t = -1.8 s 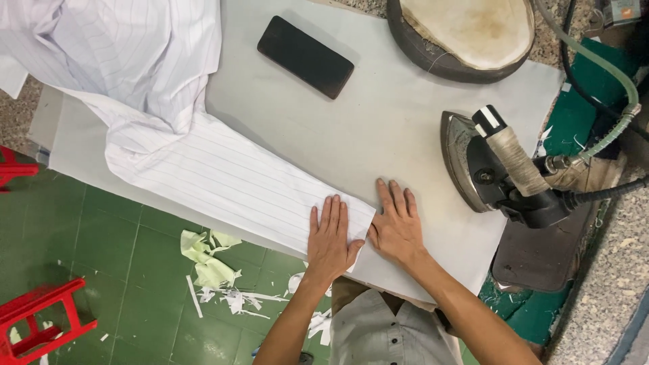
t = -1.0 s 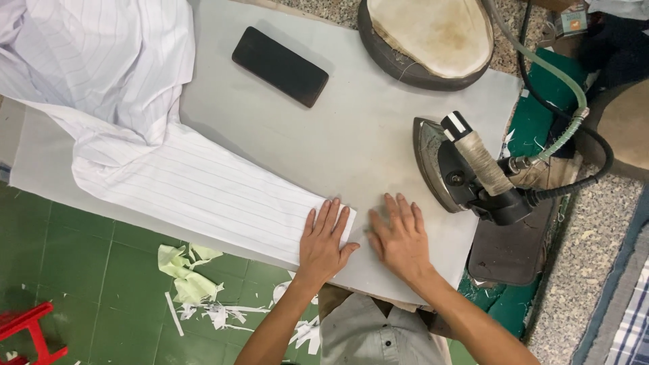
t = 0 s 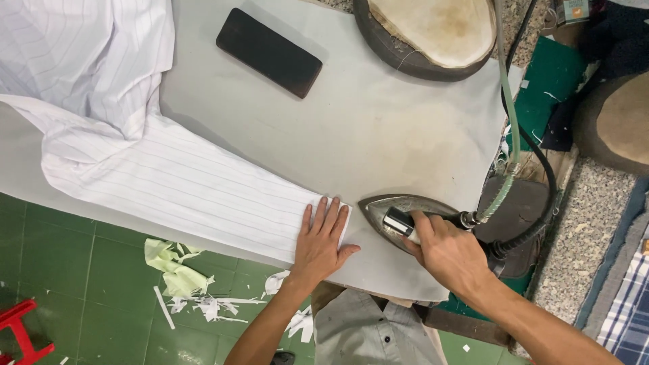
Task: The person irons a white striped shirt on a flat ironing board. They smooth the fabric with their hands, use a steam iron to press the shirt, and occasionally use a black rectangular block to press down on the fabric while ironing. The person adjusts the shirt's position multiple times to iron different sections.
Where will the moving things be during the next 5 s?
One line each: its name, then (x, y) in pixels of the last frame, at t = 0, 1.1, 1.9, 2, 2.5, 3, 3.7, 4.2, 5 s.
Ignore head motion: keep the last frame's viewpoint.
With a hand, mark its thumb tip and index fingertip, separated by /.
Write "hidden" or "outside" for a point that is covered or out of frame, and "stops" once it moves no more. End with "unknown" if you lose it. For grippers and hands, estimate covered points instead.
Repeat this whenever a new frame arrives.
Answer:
steam iron: (421, 227) (403, 220) (387, 207) (386, 208) (397, 211) (376, 202) (372, 203) (390, 209) (363, 198)
left hand: (362, 248)/(347, 207) (342, 233)/(326, 200) (324, 226)/(311, 197) (329, 226)/(312, 200) (339, 231)/(323, 199) (327, 223)/(311, 193) (311, 216)/(294, 188) (332, 225)/(316, 195) (307, 214)/(293, 186)
right hand: (411, 237)/(417, 213) (394, 235)/(395, 212) (363, 226)/(367, 197) (366, 224)/(370, 196) (388, 229)/(386, 205) (365, 219)/(365, 196) (361, 214)/(361, 194) (381, 225)/(382, 204) (353, 215)/(354, 193)

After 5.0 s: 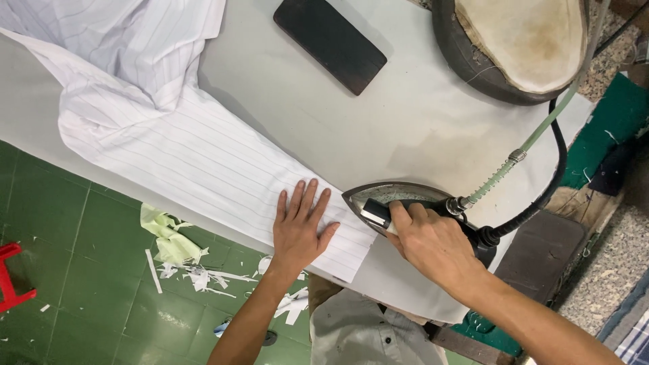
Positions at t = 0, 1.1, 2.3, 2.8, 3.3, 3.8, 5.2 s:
steam iron: (408, 217) (380, 204) (355, 184) (346, 179) (338, 174) (328, 180) (328, 180)
left hand: (340, 221)/(330, 189) (314, 201)/(305, 169) (294, 183)/(289, 153) (280, 173)/(273, 141) (276, 166)/(267, 133) (231, 139)/(225, 106) (211, 137)/(205, 117)
right hand: (392, 232)/(398, 209) (356, 215)/(363, 187) (335, 194)/(342, 173) (326, 189)/(334, 167) (315, 182)/(326, 163) (232, 83)/(262, 75) (371, 228)/(350, 198)

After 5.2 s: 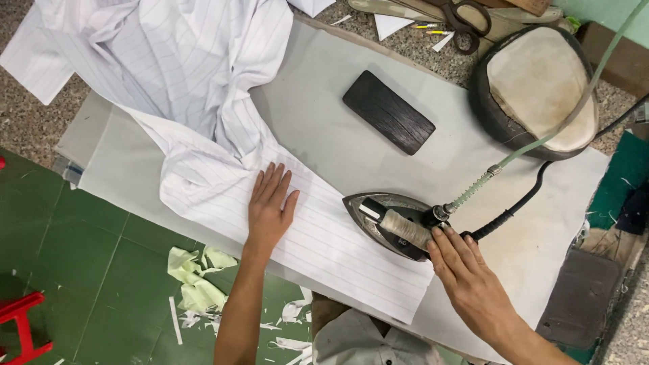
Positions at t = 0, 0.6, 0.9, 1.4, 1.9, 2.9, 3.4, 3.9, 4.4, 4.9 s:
steam iron: (398, 226) (404, 225) (431, 244) (434, 245) (418, 231) (398, 220) (398, 220) (377, 201) (370, 199) (367, 194)
left hand: (298, 192)/(293, 175) (347, 229)/(342, 209) (354, 230)/(348, 203) (339, 227)/(332, 200) (351, 228)/(345, 198) (337, 214)/(331, 186) (336, 213)/(329, 185) (315, 197)/(310, 171) (315, 195)/(310, 168) (304, 185)/(299, 157)
right hand: (445, 269)/(429, 242) (378, 227)/(396, 218) (405, 249)/(420, 233) (409, 250)/(419, 229) (399, 242)/(399, 216) (380, 229)/(385, 204) (380, 226)/(385, 202) (352, 210)/(361, 187) (350, 203)/(361, 184) (345, 201)/(356, 183)

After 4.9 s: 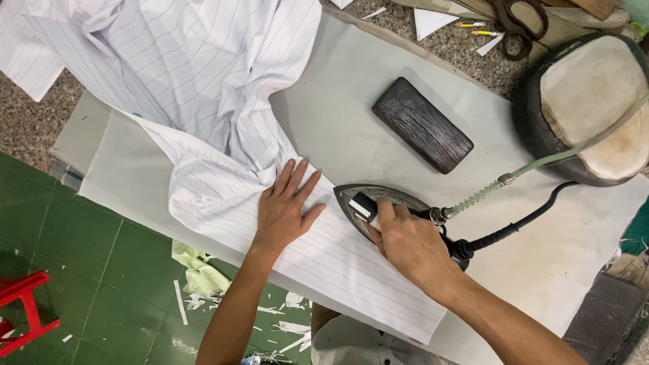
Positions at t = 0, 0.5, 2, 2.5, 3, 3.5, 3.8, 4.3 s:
steam iron: (396, 219) (385, 211) (346, 191) (345, 197) (347, 198) (349, 198) (353, 203) (395, 258)
black rectangular block: (422, 125) (422, 125) (422, 125) (419, 128) (468, 213) (491, 265) (473, 299) (473, 299)
left hand: (326, 203)/(321, 173) (315, 194)/(308, 164) (266, 243)/(235, 226) (467, 215)/(453, 182) (504, 265)/(482, 234) (493, 278)/(471, 266) (426, 317)/(423, 303) (317, 235)/(290, 210)
right hand: (372, 227)/(384, 207) (361, 222)/(371, 197) (314, 184)/(337, 177) (310, 186)/(333, 178) (310, 185)/(334, 178) (312, 181)/(336, 176) (317, 192)/(339, 184) (363, 271)/(373, 239)

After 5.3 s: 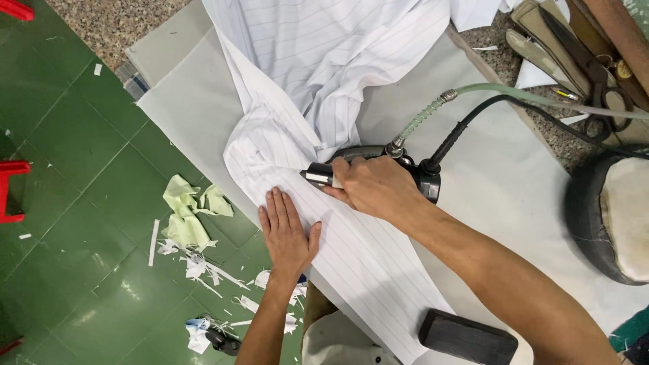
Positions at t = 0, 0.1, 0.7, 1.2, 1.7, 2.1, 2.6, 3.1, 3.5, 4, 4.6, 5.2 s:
steam iron: (370, 176) (376, 175) (408, 176) (429, 193) (501, 238) (518, 250) (518, 266) (514, 274) (509, 278) (413, 265) (451, 317) (462, 329)
black rectangular block: (467, 339) (467, 339) (467, 339) (467, 339) (477, 345) (389, 232) (360, 181) (352, 184) stops
left hand: (322, 222)/(286, 193) (321, 221)/(286, 194) (319, 220)/(282, 194) (343, 246)/(316, 217) (454, 364)/(476, 336) (383, 266)/(388, 242) (365, 226)/(363, 200) (465, 358)/(465, 316) (469, 363)/(462, 319) outside/(456, 347) outside/(420, 356) outside/(419, 357)
right hand: (328, 191)/(349, 177) (336, 188)/(355, 174) (378, 176)/(396, 168) (409, 191)/(427, 176) (501, 222)/(528, 225) (527, 235)/(549, 236) (531, 258)/(549, 258) (532, 272)/(545, 269) (522, 277)/(530, 254) (397, 276)/(412, 268) (444, 330)/(460, 324) (456, 345)/(469, 337)

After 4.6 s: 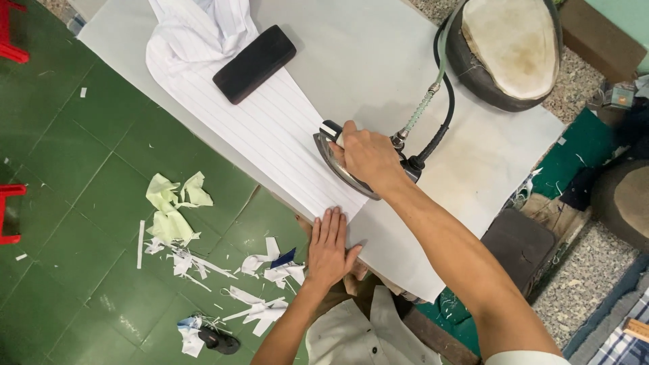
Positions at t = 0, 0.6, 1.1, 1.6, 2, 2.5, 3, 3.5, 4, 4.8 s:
white striped shirt: (213, 51) (213, 51) (213, 51) (213, 51) (213, 51) (213, 51) (213, 51) (213, 51) outside (198, 16)
steam iron: (360, 162) (372, 173) (376, 168) (376, 172) (382, 180) (440, 239) (507, 262) (512, 267) stops
black rectangular block: (255, 64) (255, 64) (258, 61) (284, 96) (294, 113) (350, 164) (455, 154) (466, 144) stops
left hand: (362, 244)/(345, 214) (359, 246)/(346, 218) (277, 104)/(261, 71) (289, 112)/(293, 84) (287, 130)/(309, 98) (343, 179)/(374, 155) (430, 187)/(446, 167) (269, 106)/(276, 79) (173, 111)/(183, 77) outside
right hand: (334, 147)/(352, 145) (348, 160)/(364, 158) (346, 156)/(366, 153) (344, 159)/(362, 153) (356, 166)/(376, 166) (430, 231)/(449, 232) (538, 252)/(559, 260) (382, 240)/(394, 230) (342, 232)/(342, 216) (388, 221)/(384, 224)

